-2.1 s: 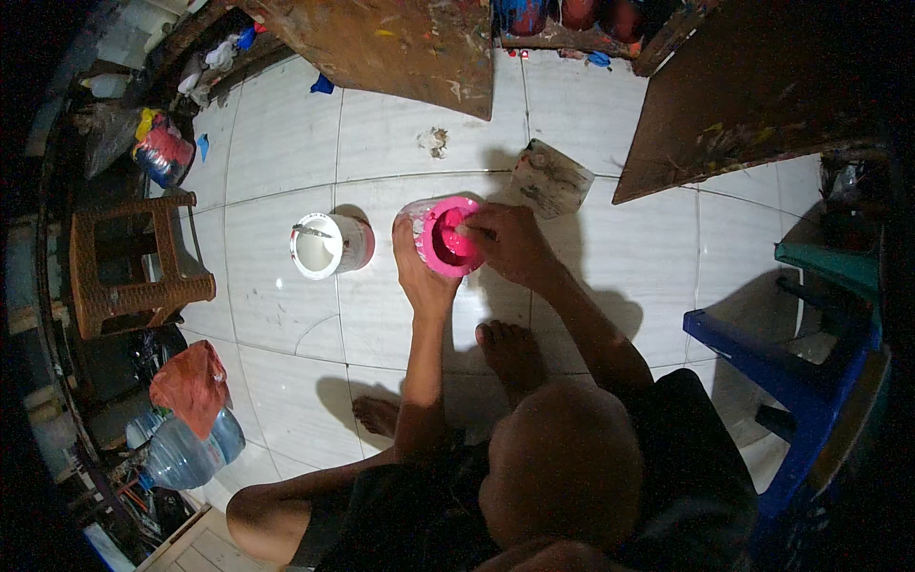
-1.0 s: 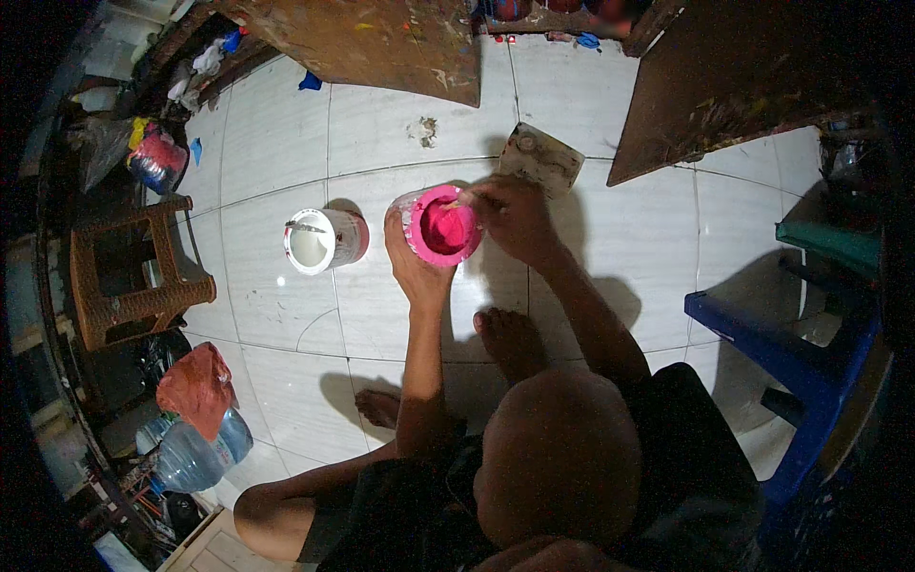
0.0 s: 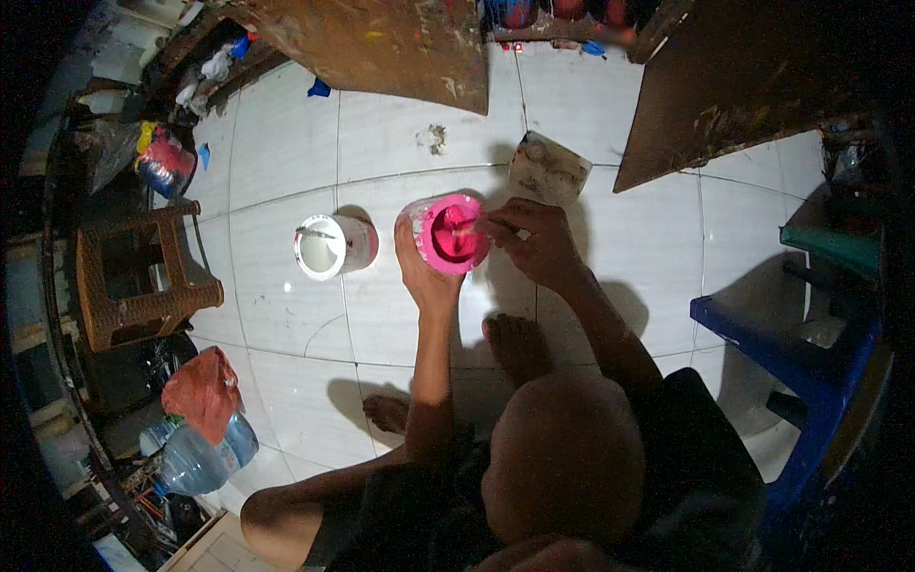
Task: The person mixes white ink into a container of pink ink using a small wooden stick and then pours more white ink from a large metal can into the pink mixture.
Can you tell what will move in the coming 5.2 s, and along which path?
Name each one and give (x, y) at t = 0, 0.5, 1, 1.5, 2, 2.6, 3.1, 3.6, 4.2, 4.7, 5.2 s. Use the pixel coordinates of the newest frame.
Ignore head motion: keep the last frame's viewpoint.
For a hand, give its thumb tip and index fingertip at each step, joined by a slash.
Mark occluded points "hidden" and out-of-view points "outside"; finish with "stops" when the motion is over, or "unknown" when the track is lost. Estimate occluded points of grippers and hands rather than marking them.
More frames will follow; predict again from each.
pink-rimmed can of pink ink: (448, 232) (451, 236) (455, 240) (449, 236) (424, 235) (417, 240) stops
red metal can of white ink: (333, 245) (333, 245) (333, 245) (333, 245) (333, 245) (333, 245) (333, 245) (339, 236) (361, 232) (359, 225) (354, 221)
small wooden stirring stick: (466, 230) (473, 222) (488, 229) (473, 239) (466, 215) (431, 230) (433, 223) (429, 225) hidden hidden hidden
metal spoon: (315, 233) (315, 233) (315, 233) (315, 233) (315, 233) (315, 233) (315, 233) (315, 233) (395, 220) (401, 210) (419, 213)
left hand: (470, 251)/(411, 223) (473, 249)/(407, 222) (472, 255)/(408, 223) (470, 249)/(405, 224) (466, 235)/(409, 223) (443, 272)/(372, 268) (451, 265)/(374, 247) (374, 245)/(314, 235) (392, 244)/(314, 213) (381, 236)/(320, 206) (373, 233)/(329, 206)
right hand: (483, 233)/(482, 226) (495, 234)/(489, 224) (497, 236)/(492, 229) (491, 233)/(487, 240) (497, 204)/(495, 204) (442, 235)/(435, 227) (444, 224)/(444, 217) (395, 195)/(401, 172) (390, 238)/(389, 220) (413, 222)/(409, 211) (427, 199)/(428, 210)

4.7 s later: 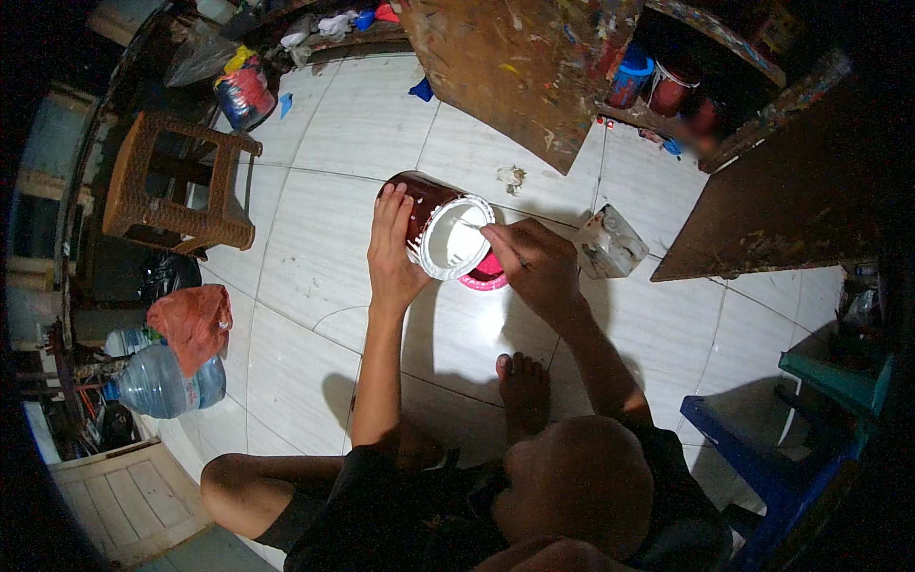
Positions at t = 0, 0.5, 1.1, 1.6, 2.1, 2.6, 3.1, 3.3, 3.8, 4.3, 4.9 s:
red metal can of white ink: (436, 225) (432, 219) (419, 217) (419, 216) (425, 218) stops
metal spoon: (475, 226) (484, 235) (503, 244) (513, 247) (489, 221) (494, 228) (510, 244) (511, 245) (499, 214) (498, 230) (510, 227)
left hand: (447, 242)/(410, 193) (439, 237)/(417, 196) (426, 238)/(412, 196) (427, 237)/(414, 195) (431, 238)/(421, 196) (434, 236)/(421, 194) (431, 238)/(423, 193) (428, 237)/(421, 194) (429, 238)/(424, 197) (431, 236)/(428, 196) (428, 234)/(434, 204)
right hand: (490, 240)/(490, 229) (503, 225)/(497, 235) (554, 253)/(550, 250) (569, 258)/(565, 251) (504, 224)/(500, 217) (522, 221)/(516, 231) (566, 254)/(559, 250) (572, 257)/(565, 251) (516, 223)/(513, 216) (533, 226)/(526, 229) (539, 240)/(534, 229)

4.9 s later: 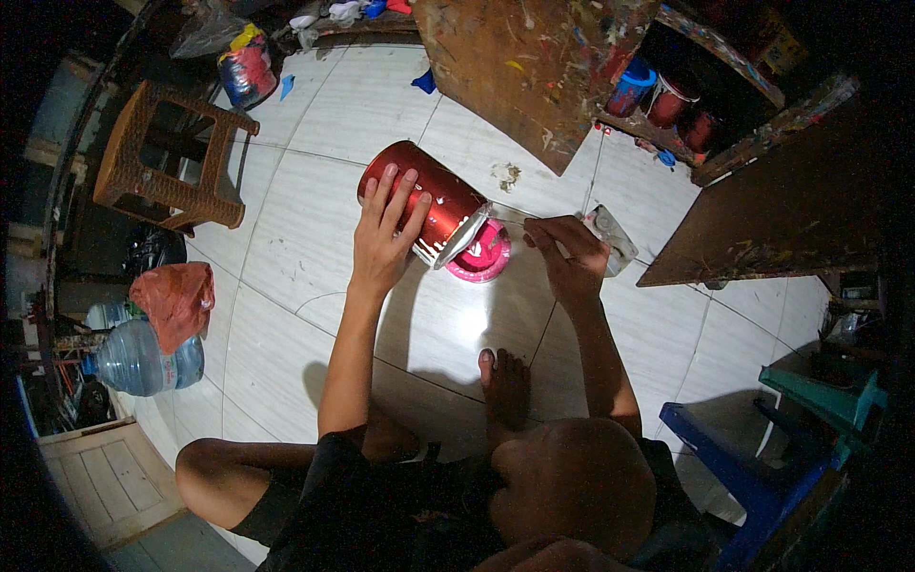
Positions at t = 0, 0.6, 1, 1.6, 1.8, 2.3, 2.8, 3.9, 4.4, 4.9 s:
red metal can of white ink: (423, 202) (427, 197) (427, 195) (423, 192) (423, 192) (416, 203) (416, 215) (416, 215) (408, 211) (405, 220)
metal spoon: (502, 220) (509, 215) (509, 216) (508, 220) (508, 221) (490, 231) (497, 246) (495, 259) (492, 239) (367, 193)
left hand: (420, 222)/(430, 191) (419, 215)/(437, 191) (417, 213)/(436, 189) (415, 210)/(431, 186) (415, 210)/(431, 186) (418, 229)/(411, 173) (418, 246)/(390, 180) (425, 249)/(383, 188) (402, 254)/(390, 179) (404, 269)/(402, 184)
right hand: (530, 234)/(526, 223) (532, 232)/(531, 222) (533, 230)/(532, 219) (533, 234)/(534, 221) (534, 234)/(534, 222) (543, 253)/(541, 247) (535, 296)/(532, 282) (521, 287)/(523, 276) (531, 270)/(531, 260) (479, 188)/(492, 168)

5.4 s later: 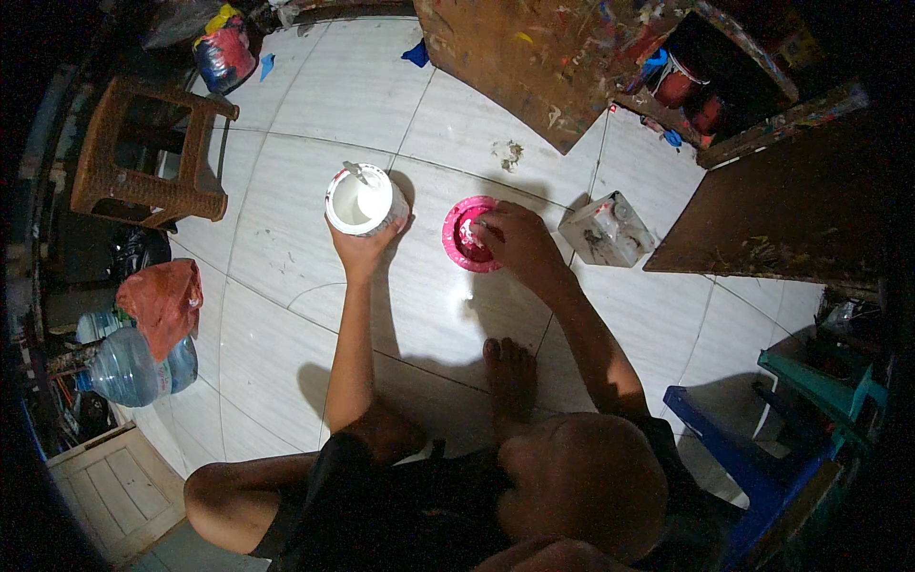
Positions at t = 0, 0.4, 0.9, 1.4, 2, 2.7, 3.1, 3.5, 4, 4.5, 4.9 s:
pink-rimmed can of pink ink: (476, 235) (476, 235) (476, 236) (485, 239) (493, 240) (487, 238) (491, 236) stops
small wooden stirring stick: (478, 229) (474, 226) (478, 237) (490, 237) (500, 232) (489, 229) (491, 230) (492, 230) (497, 236) (507, 229) (505, 231)
left hand: (402, 222)/(345, 184) (411, 223)/(351, 197) (512, 268)/(453, 213) (507, 262)/(462, 214) (509, 258)/(472, 216) (512, 263)/(457, 211) (510, 257)/(472, 213) (512, 253)/(480, 212) (511, 254)/(476, 213) (512, 252)/(481, 214) (515, 255)/(473, 208)
right hand: (476, 234)/(481, 225) (487, 239)/(490, 230) (488, 232)/(485, 224) (493, 242)/(497, 239) (502, 243)/(497, 238) (498, 241)/(499, 238) (502, 246)/(499, 241) (505, 245)/(502, 238) (515, 248)/(507, 241) (518, 239)/(511, 235) (514, 247)/(509, 238)

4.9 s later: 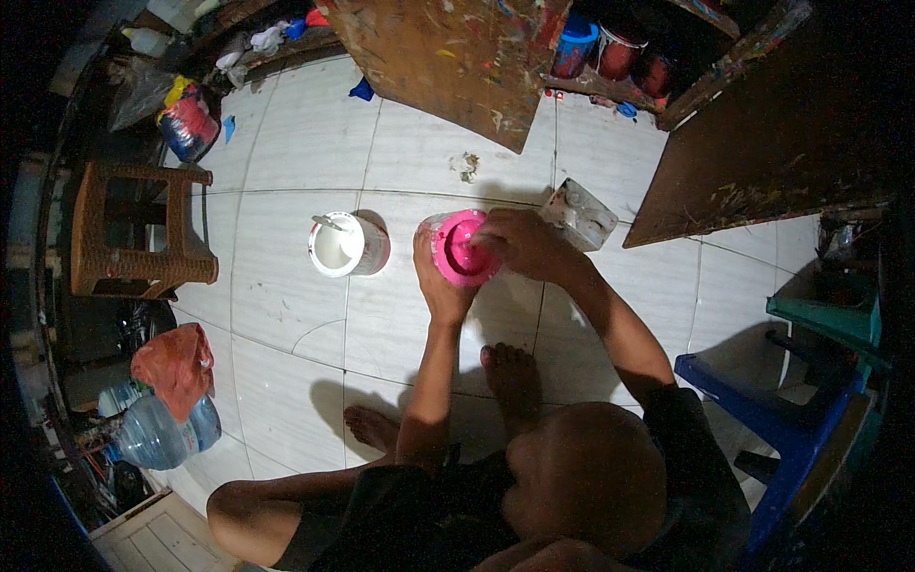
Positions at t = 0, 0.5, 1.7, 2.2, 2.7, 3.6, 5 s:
small wooden stirring stick: (473, 240) (482, 234) (479, 239) (483, 258) (477, 248) (490, 248) (482, 252)
left hand: (491, 261)/(439, 225) (492, 261)/(437, 226) (492, 264)/(442, 228) (486, 256)/(445, 230) (486, 255)/(458, 233) stops

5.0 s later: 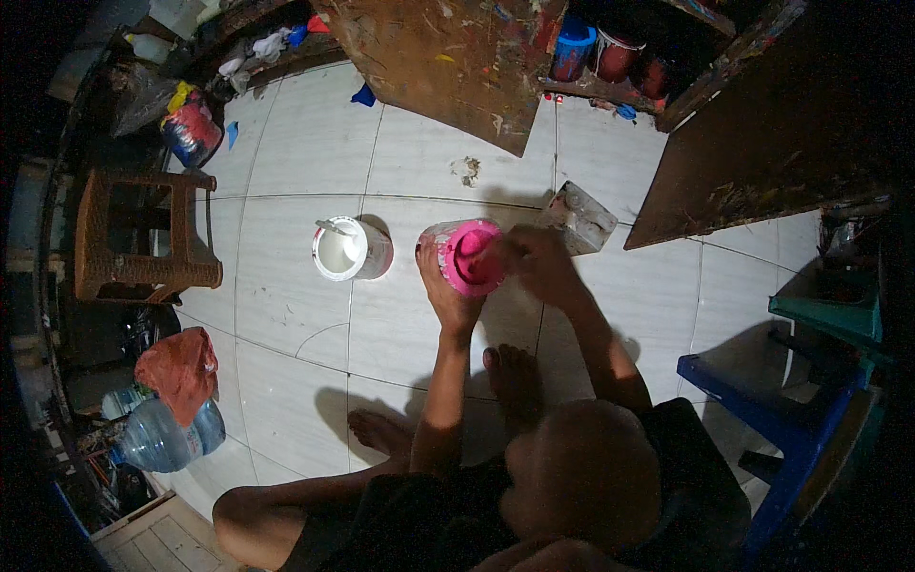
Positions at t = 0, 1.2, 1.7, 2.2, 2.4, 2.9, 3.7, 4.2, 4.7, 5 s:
pink-rimmed can of pink ink: (465, 255) (458, 236) (496, 236) (517, 241) (526, 238) (514, 242) (505, 249) stops
small wooden stirring stick: (486, 255) (470, 203) (497, 219) (518, 231) (538, 225) (534, 215) (517, 233) (528, 230) (520, 232) (515, 227)
left hand: (495, 260)/(460, 236) (489, 253)/(437, 217) (516, 268)/(449, 247) (537, 278)/(472, 246) (539, 273)/(481, 226) (524, 277)/(479, 224) (510, 283)/(471, 229) stops
right hand: (494, 259)/(497, 255) (469, 212)/(475, 202) (490, 218)/(501, 207) (523, 225)/(532, 216) (543, 221)/(554, 213) (522, 221)/(534, 216) (505, 226)/(524, 228) (512, 229)/(530, 233) (513, 216)/(531, 223) (515, 236)/(526, 235)

